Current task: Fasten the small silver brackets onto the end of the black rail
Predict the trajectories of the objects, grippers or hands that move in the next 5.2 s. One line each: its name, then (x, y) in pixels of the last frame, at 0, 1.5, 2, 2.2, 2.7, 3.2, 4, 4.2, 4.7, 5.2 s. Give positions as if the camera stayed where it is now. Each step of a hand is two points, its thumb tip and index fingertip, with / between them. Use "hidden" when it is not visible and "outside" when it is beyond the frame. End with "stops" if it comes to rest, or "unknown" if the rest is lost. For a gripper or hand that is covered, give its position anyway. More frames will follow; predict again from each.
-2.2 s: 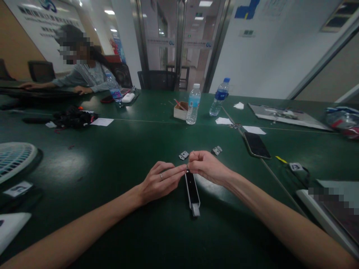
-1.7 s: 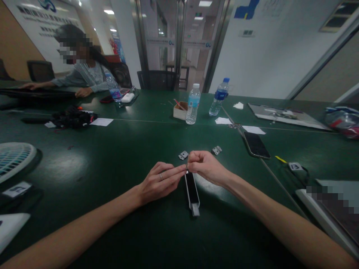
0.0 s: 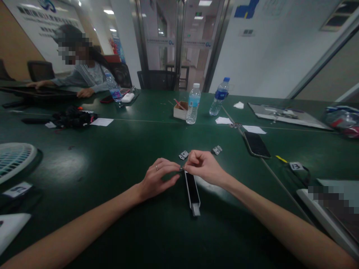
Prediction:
black rail with silver frame: (192, 191) (193, 192) (192, 191) (192, 190) (191, 191) (191, 191) (183, 193) (184, 193) (188, 193) (189, 194)
left hand: (178, 177)/(181, 171) (176, 170)/(180, 166) (176, 169)/(178, 166) (177, 170)/(177, 168) (177, 171)/(180, 170) stops
right hand: (185, 170)/(199, 166) (185, 169)/(186, 169) (189, 164)/(189, 162) (196, 166)/(195, 167) (195, 169)/(193, 170) (195, 170)/(192, 173) (204, 155)/(201, 155) (208, 152)/(206, 151) (213, 160)/(211, 160) (189, 171)/(187, 171)

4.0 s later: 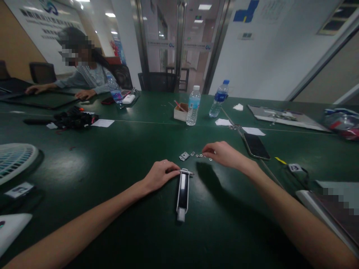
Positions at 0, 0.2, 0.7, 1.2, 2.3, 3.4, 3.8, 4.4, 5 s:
black rail with silver frame: (183, 194) (184, 193) (188, 193) (189, 194) (191, 194) (189, 193) stops
right hand: (203, 155)/(201, 156) (208, 152)/(206, 151) (212, 160)/(211, 161) (189, 171)/(187, 172) (185, 172)/(183, 170) (197, 172)/(197, 175) (197, 172)/(198, 173) (196, 171)/(197, 172) (199, 171)/(200, 174)

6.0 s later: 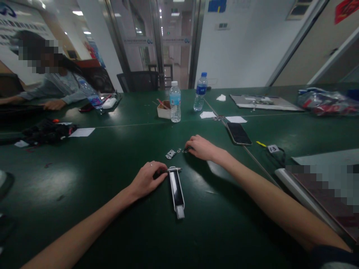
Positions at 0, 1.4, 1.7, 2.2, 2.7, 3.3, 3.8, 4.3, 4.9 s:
right hand: (189, 150)/(186, 148) (194, 153)/(193, 152) (195, 151)/(196, 150) (174, 170)/(171, 169) (167, 172)/(166, 168) (182, 170)/(184, 172) stops

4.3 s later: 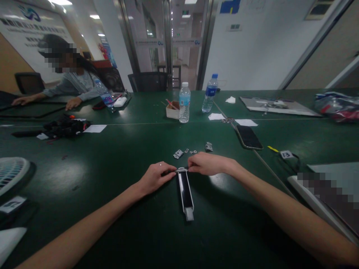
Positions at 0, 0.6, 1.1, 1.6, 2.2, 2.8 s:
right hand: (191, 171)/(193, 174) (192, 169)/(194, 172) (198, 151)/(196, 151) (198, 153)/(198, 153) (179, 168)/(176, 168) (178, 164)/(178, 162)

